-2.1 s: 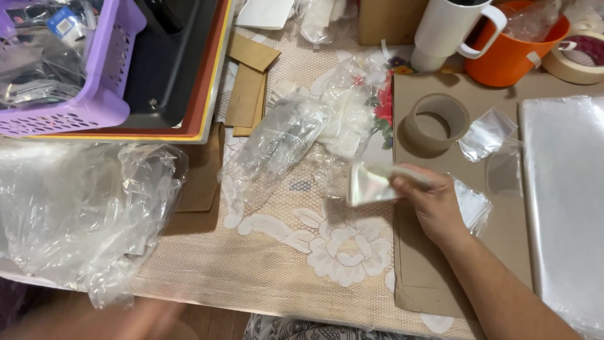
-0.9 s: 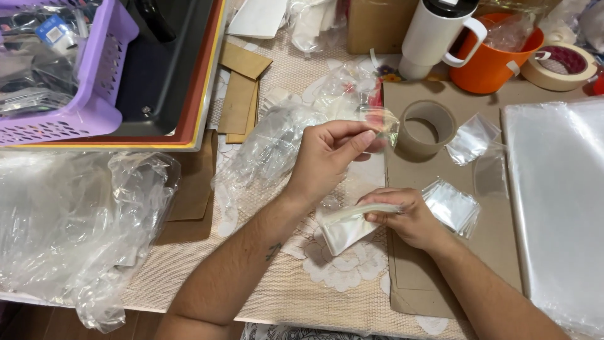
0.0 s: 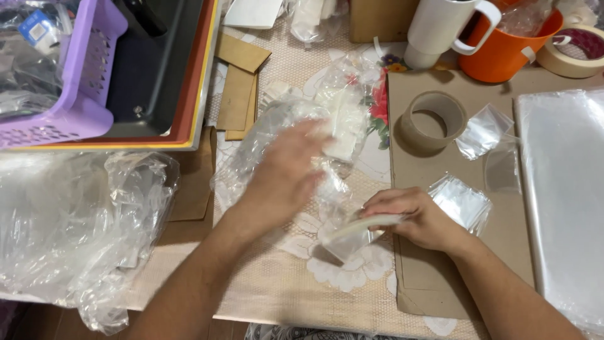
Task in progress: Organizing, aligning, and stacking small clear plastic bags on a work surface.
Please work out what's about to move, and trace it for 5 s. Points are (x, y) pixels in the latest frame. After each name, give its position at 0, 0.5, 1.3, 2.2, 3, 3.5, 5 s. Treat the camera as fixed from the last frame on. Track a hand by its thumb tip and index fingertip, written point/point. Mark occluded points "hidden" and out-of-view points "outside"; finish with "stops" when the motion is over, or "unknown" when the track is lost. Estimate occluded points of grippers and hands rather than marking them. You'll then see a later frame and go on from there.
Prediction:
stack of small clear plastic bags: (359, 233) (367, 218) (364, 211) (386, 187) (407, 174) (376, 190) (365, 192)
left hand: (320, 171)/(334, 140) (360, 199)/(359, 194) (385, 159)/(384, 154) (355, 214)/(371, 179) (322, 182)/(313, 181) (319, 171)/(337, 169) (338, 214)/(338, 171)
right hand: (373, 226)/(362, 214) (378, 215)/(369, 202) (374, 208)/(369, 195) (395, 182)/(394, 170) (412, 168)/(410, 160) (383, 188)/(383, 176) (376, 193)/(371, 187)

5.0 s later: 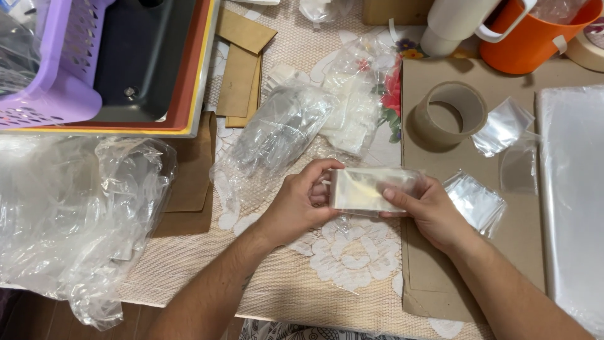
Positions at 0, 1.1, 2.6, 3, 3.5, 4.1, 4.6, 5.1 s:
stack of small clear plastic bags: (372, 190) (380, 188) (420, 156) (408, 183) (414, 182) (385, 183) stops
small clear plastic bag: hidden hidden (334, 166) (401, 180) hidden hidden hidden hidden
left hand: (343, 213)/(344, 168) (354, 203)/(354, 162) (312, 144)/(311, 153) (407, 170)/(397, 177) (421, 166)/(415, 173) (368, 179)/(367, 153) (367, 185)/(365, 161) (373, 201)/(364, 152)
right hand: (383, 191)/(376, 184) (386, 193)/(385, 178) (421, 152)/(422, 148) (387, 174)/(390, 162) (391, 179)/(396, 176) (385, 189)/(392, 168) (387, 184)/(391, 166) (380, 177)/(378, 171)

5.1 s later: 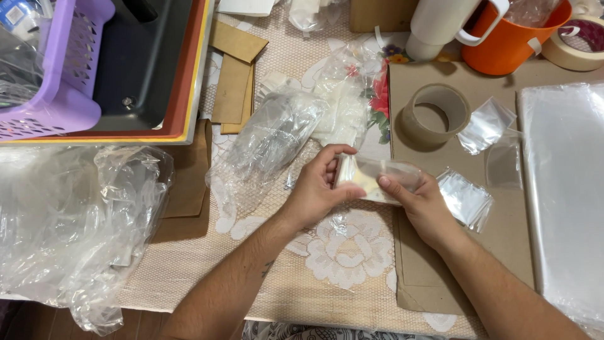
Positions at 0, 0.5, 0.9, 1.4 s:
left hand: (364, 199)/(354, 153) (362, 203)/(367, 152) (365, 200)/(369, 177) (365, 214)/(366, 182)
right hand: (370, 176)/(368, 170) (372, 182)/(369, 178) (376, 175)/(373, 176) (385, 180)/(386, 188)

